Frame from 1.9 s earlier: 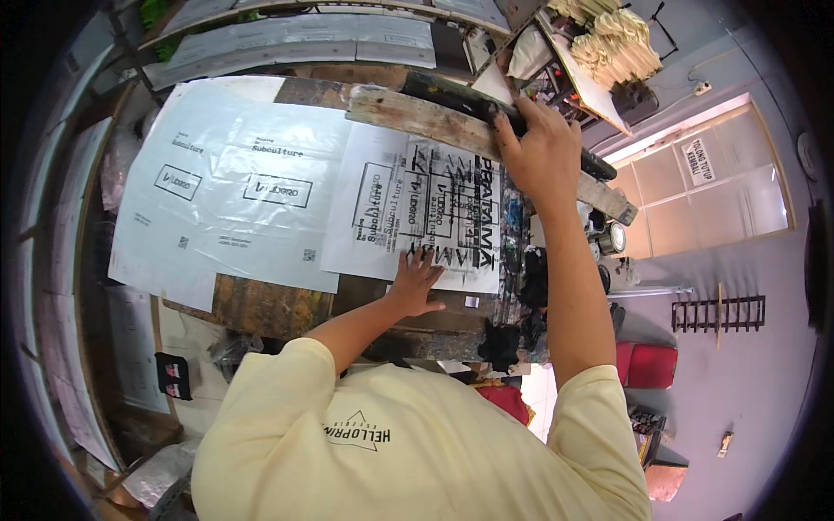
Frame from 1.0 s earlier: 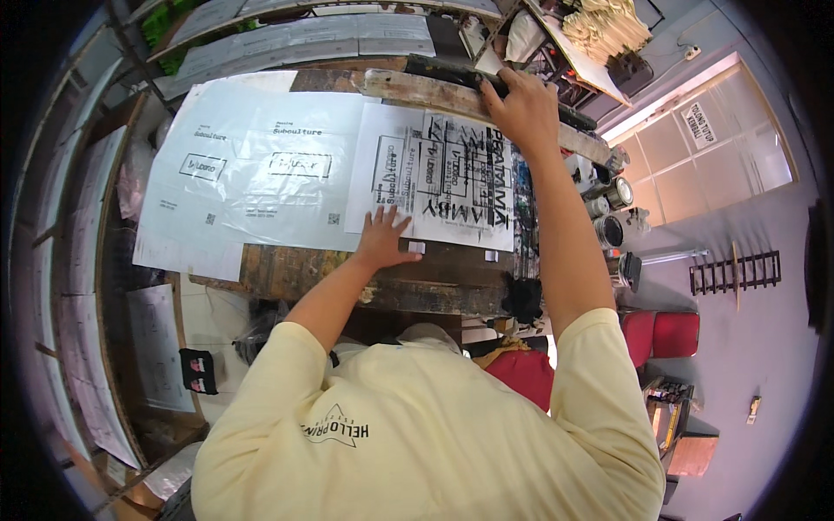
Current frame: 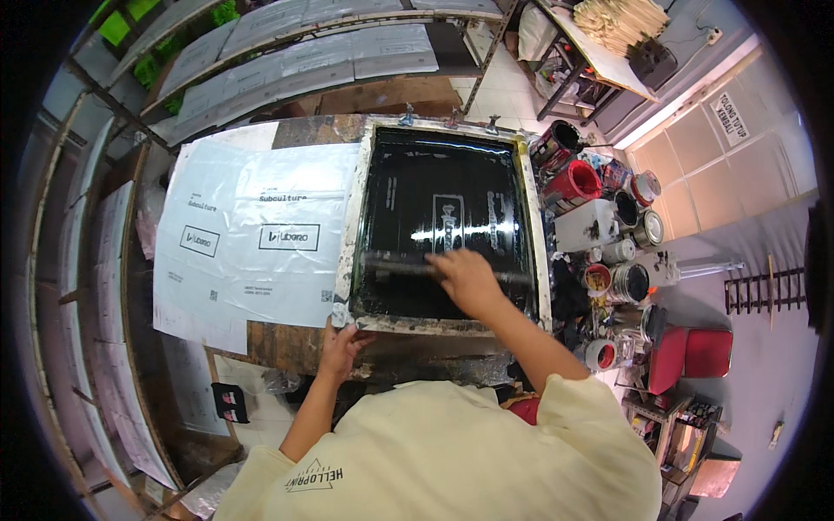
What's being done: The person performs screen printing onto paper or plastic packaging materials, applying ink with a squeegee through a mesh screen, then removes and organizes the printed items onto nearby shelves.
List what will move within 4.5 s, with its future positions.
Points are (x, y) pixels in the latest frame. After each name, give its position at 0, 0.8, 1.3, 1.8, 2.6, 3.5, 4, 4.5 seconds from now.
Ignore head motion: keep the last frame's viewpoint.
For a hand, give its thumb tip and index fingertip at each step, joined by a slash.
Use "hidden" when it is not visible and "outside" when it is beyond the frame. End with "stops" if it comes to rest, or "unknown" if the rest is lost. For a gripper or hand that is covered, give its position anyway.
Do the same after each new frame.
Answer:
black squeegee: (446, 268) (448, 167) (447, 302) (445, 302) (448, 164) (446, 305) (440, 305) (445, 168)
left hand: (350, 322)/(354, 311) (369, 343)/(335, 298) (374, 328)/(334, 286) (377, 327)/(336, 287) (370, 347)/(334, 309) (377, 332)/(341, 294) (374, 337)/(341, 301) (371, 347)/(339, 309)
right hand: (444, 283)/(431, 258) (428, 175)/(434, 163) (433, 310)/(436, 291) (432, 308)/(436, 288) (436, 175)/(437, 162) (438, 319)/(434, 297) (428, 321)/(425, 295) (433, 176)/(432, 161)

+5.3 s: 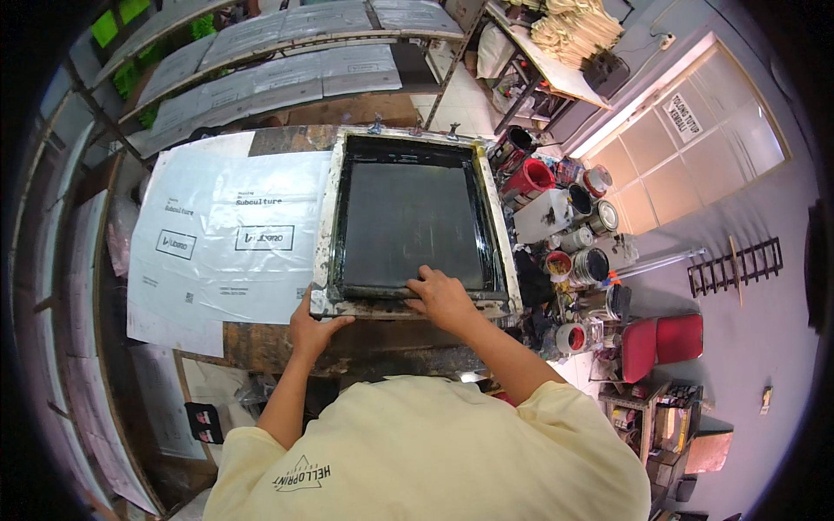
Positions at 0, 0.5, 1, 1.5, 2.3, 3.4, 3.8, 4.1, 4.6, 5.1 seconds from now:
wooden screen printing frame: (412, 219) (423, 177) (426, 157) (426, 148) (440, 145) (374, 146) (381, 130) (386, 131) (365, 156) (375, 168)
black squeegee: (424, 293) (455, 169) (455, 128) (456, 122) (473, 123) hidden hidden hidden hidden hidden
test sheet with bold black lettering: hidden (432, 246) (432, 246) (433, 233) (421, 236) outside outside outside outside hidden
white test sheet with boxed logo: hidden (354, 245) (354, 245) (358, 231) (390, 232) outside hidden hidden hidden hidden
left hand: (351, 319)/(314, 287) (317, 207)/(295, 175) (342, 258)/(310, 236) (336, 232)/(338, 233) (398, 242)/(397, 234) outside outside outside outside outside
right hand: (410, 302)/(411, 284) (418, 174)/(440, 157) (422, 130)/(447, 120) (420, 124)/(447, 111) (459, 123)/(478, 109) (428, 90)/(450, 91) (432, 86)/(451, 85) (437, 92)/(458, 90) (402, 123)/(436, 119) (405, 129)/(434, 126)

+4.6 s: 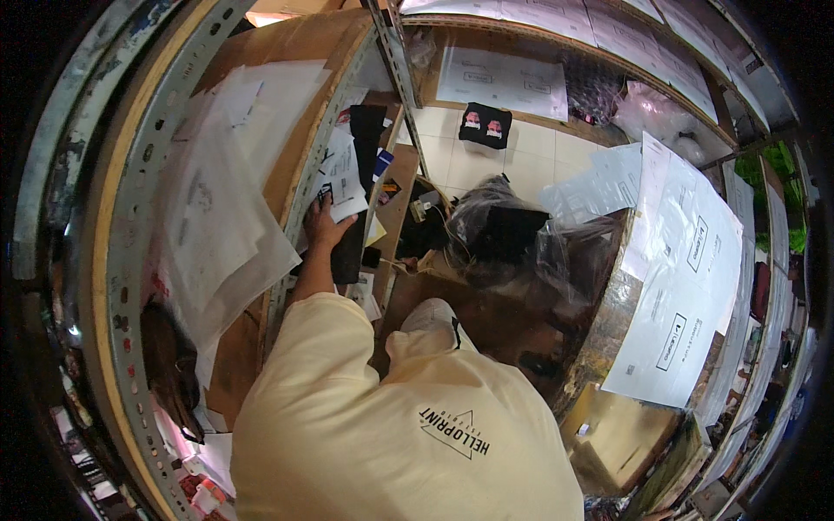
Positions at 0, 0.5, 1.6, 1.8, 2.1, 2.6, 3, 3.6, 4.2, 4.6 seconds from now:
wooden screen printing frame: (678, 472) (668, 475) (676, 480) (669, 489) (670, 489) (668, 502) (660, 510) stops
test sheet with bold black lettering: (336, 180) hidden (333, 153) stops
sheet with red, black and yellow prints: hidden hidden (475, 271) (538, 291) (600, 273) (632, 352) (612, 400) (609, 421) (614, 421) (622, 427)
left hand: (354, 218)/(326, 193) (320, 201)/(319, 201) (440, 299)/(459, 280) (466, 283)/(495, 266) (564, 176)/(558, 155) (665, 284)/(669, 278) (658, 352)/(660, 350) (660, 381)/(674, 375) (657, 391)/(672, 387) (563, 384)/(568, 377)
right hand: (678, 508)/(666, 517) (674, 509)/(664, 515) (676, 508)/(677, 515) (674, 512)/(674, 519) (671, 512)/(673, 520) (674, 517)/outside (673, 517)/outside (665, 515)/outside (663, 517)/outside (670, 518)/outside

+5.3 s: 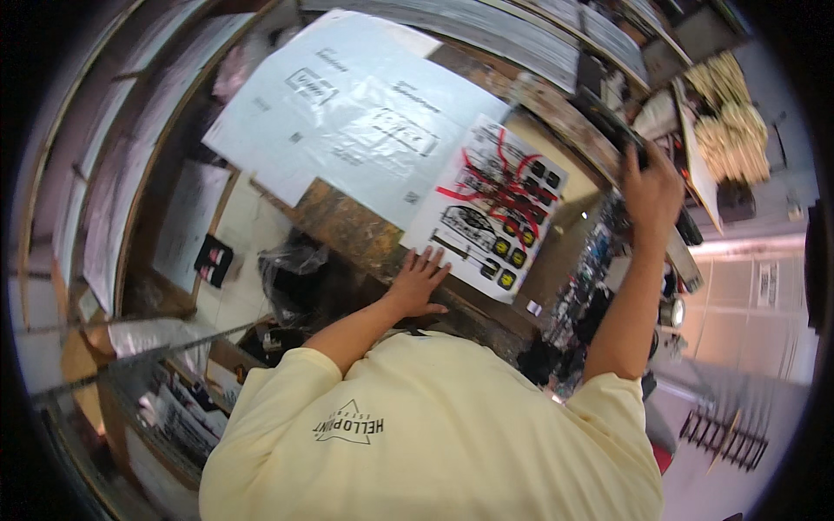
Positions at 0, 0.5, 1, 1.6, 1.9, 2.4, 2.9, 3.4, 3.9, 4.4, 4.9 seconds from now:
wooden screen printing frame: (599, 150) (583, 136) (564, 128) (575, 137) (581, 142) (592, 148) (617, 166) (615, 170) (603, 180) (568, 195) (540, 205)
black squeegee: (641, 156) hidden hidden hidden hidden hidden (646, 163) (645, 169) (637, 178) (574, 226) (557, 195)
white sheet with black outline prints: hidden hidden (223, 451) (207, 432) (217, 397) (360, 220) (530, 236) (546, 245) (546, 247) (546, 247) hidden
left hand: (445, 309)/(449, 264) (305, 313)/(296, 309) (236, 428)/(225, 435) (237, 428)/(227, 423) (256, 383)/(241, 368) (435, 204)/(434, 174) (605, 220)/(600, 198) (526, 338)/(539, 306) (489, 285)/(496, 252) (438, 157)/(483, 177) (423, 231)/(412, 227)
right hand: (628, 146)/(647, 142) (646, 131)/(656, 124) (646, 117)/(655, 130) (642, 139)/(656, 146) (639, 141)/(651, 120) (619, 140)/(638, 140) (627, 144)/(642, 156) (625, 150)/(641, 148) (619, 161)/(639, 162) (561, 227)/(596, 198) (550, 202)/(551, 179)

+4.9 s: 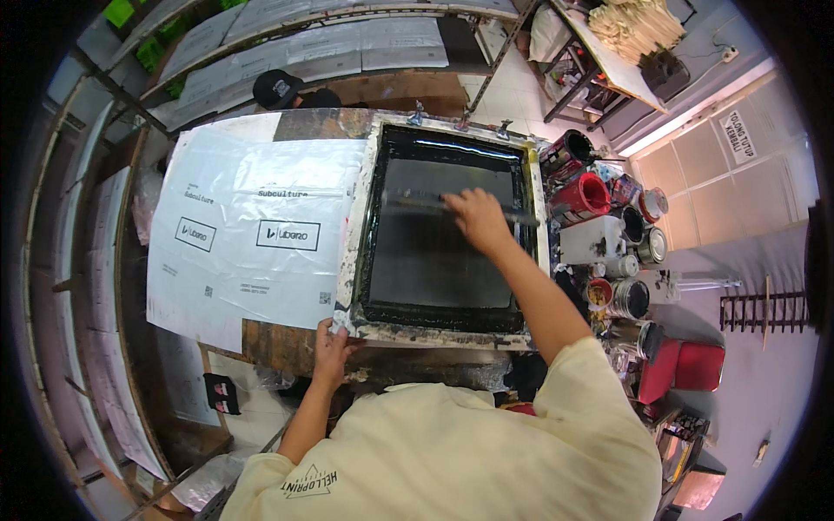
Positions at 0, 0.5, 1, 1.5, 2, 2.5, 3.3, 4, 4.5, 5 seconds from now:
black squeegee: (461, 208) (454, 153) (449, 261) (454, 296) (447, 322) (456, 184) (449, 314) (442, 321) (451, 208) (453, 166)
left hand: (343, 327)/(339, 319) (368, 350)/(337, 306) (370, 339)/(338, 295) (376, 333)/(337, 290) (376, 338)/(342, 293) (369, 352)/(335, 307) (376, 336)/(337, 295) (374, 337)/(343, 299) (370, 350)/(340, 309) (374, 348)/(342, 298)
right hand: (458, 219)/(445, 196) (445, 161)/(440, 144) (437, 272)/(436, 249) (439, 299)/(445, 278) (435, 334)/(436, 313) (442, 193)/(442, 177) (440, 326)/(437, 303) (429, 335)/(427, 310) (438, 221)/(435, 199) (447, 176)/(451, 164)

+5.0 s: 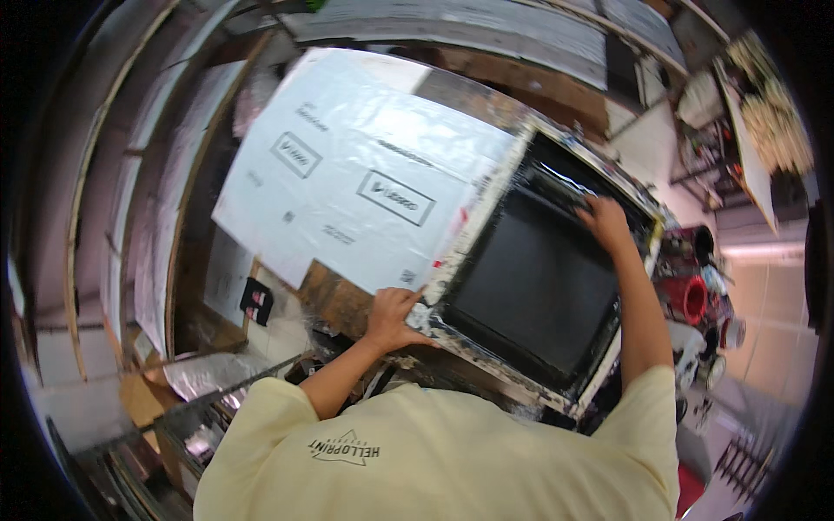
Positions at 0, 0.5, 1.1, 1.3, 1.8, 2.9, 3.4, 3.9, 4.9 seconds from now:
wooden screen printing frame: (537, 271) (533, 289) (527, 302) (513, 286) (598, 269) (605, 290) (604, 287) (606, 255) (567, 193)
black squeegee: (586, 204) (528, 349) (548, 331) (565, 324) (645, 283) (653, 284) (651, 282) (663, 270) hidden
sheet with red, black and yellow prints: (459, 228) (459, 228) (459, 228) (459, 228) (459, 228) (495, 270) (551, 255) (507, 233) (240, 410)
white sheet with black outline prints: hidden (444, 399) (444, 399) (444, 399) (444, 399) (444, 399) (567, 335) (476, 342) (245, 389)
left hand: (433, 346)/(426, 286) (451, 339)/(441, 278) (467, 333)/(450, 265) (475, 328)/(456, 251) (439, 279)/(419, 256) (471, 251)/(477, 245) (543, 290)/(542, 280) (485, 286)/(490, 266) (272, 417)/(265, 408)
right hand: (577, 212)/(584, 201) (524, 353)/(530, 334) (540, 338)/(559, 316) (550, 332)/(590, 305) (627, 272)/(657, 257) (617, 266)/(653, 257) (622, 269)/(656, 264) (649, 258)/(680, 234) (621, 161)/(651, 157)

